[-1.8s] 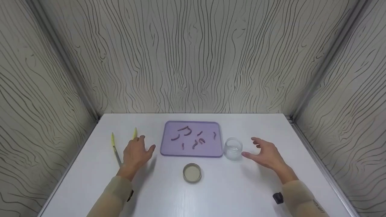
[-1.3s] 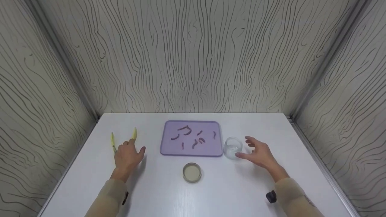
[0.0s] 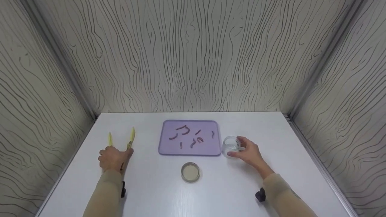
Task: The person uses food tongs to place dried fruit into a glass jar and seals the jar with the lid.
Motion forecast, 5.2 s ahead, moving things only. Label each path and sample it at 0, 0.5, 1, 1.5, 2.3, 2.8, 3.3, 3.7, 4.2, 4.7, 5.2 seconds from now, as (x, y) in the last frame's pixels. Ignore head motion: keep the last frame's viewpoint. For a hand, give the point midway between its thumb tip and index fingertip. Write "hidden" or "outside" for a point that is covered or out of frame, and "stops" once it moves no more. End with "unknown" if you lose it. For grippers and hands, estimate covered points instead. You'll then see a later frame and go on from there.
yellow-tipped metal food tongs: (120, 149) (122, 148) (124, 144) (129, 141) (137, 139) (144, 140) (148, 141) (149, 143) stops
left hand: (127, 156) (128, 157) (129, 150) (136, 147) (145, 146) (152, 149) (156, 149) (156, 150) (158, 149) stops

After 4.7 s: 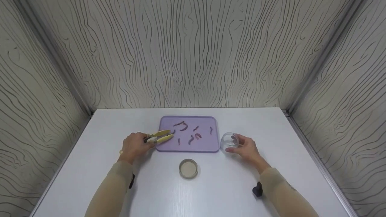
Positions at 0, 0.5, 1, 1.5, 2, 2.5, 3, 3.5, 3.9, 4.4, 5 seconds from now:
yellow-tipped metal food tongs: (148, 140) (149, 141) (149, 138) (152, 136) (159, 133) (167, 131) (174, 130) (184, 131) (192, 132) (200, 134) (204, 136)
curved dried fruit strip: (173, 133) (173, 133) (174, 131) (178, 127) (186, 125) (195, 124) (203, 125) (214, 127) (221, 129) (230, 133) (233, 136)
left hand: (156, 146) (158, 146) (158, 145) (161, 145) (168, 140) (176, 139) (183, 139) (193, 139) (199, 141) (207, 143) (212, 144)

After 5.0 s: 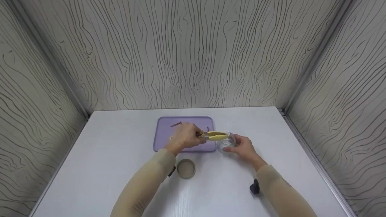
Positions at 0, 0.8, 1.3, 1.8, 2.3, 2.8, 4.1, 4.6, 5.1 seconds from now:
yellow-tipped metal food tongs: (201, 136) (201, 136) (199, 136) (192, 134) (185, 133) (175, 134) (157, 144) (153, 147) (153, 146)
left hand: (208, 144) (209, 145) (208, 144) (200, 142) (194, 140) (185, 140) (165, 150) (161, 153) (162, 153)

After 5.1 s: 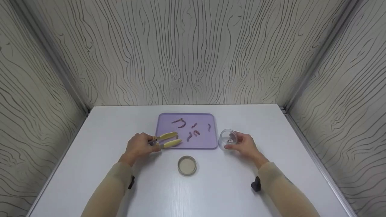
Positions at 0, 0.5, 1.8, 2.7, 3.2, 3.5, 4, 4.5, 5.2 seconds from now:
yellow-tipped metal food tongs: (154, 143) (153, 143) (161, 137) (175, 133) (184, 131) (192, 129) (201, 129) (206, 130) (203, 128)
short dried fruit strip: (177, 137) (178, 138) (187, 130) (201, 130) (210, 127) (218, 126) (227, 128) hidden hidden
left hand: (163, 149) (163, 150) (170, 144) (182, 143) (191, 141) (197, 139) (207, 139) (213, 141) (210, 139)

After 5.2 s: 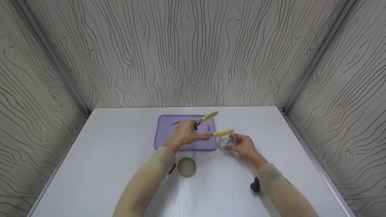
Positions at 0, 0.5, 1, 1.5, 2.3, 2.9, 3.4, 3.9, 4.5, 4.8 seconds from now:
yellow-tipped metal food tongs: (203, 129) (195, 129) (181, 129) (172, 133) (160, 132) stops
left hand: (209, 140) (202, 142) (190, 139) (180, 141) (167, 142) (163, 139) (164, 138) (165, 141) stops

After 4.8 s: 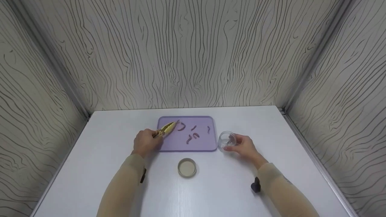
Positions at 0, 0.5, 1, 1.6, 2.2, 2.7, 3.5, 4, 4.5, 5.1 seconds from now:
yellow-tipped metal food tongs: (157, 134) (157, 133) (160, 133) (164, 132) (170, 133) (177, 133) (189, 133) (197, 136) (201, 138) (200, 137)
long dried fruit strip: (176, 122) (177, 121) (181, 121) (188, 120) (196, 121) (204, 122) (218, 125) (226, 131) (230, 133) hidden
left hand: (165, 143) (166, 141) (168, 140) (173, 139) (179, 140) (185, 139) (198, 141) (206, 144) (208, 145) (206, 148)

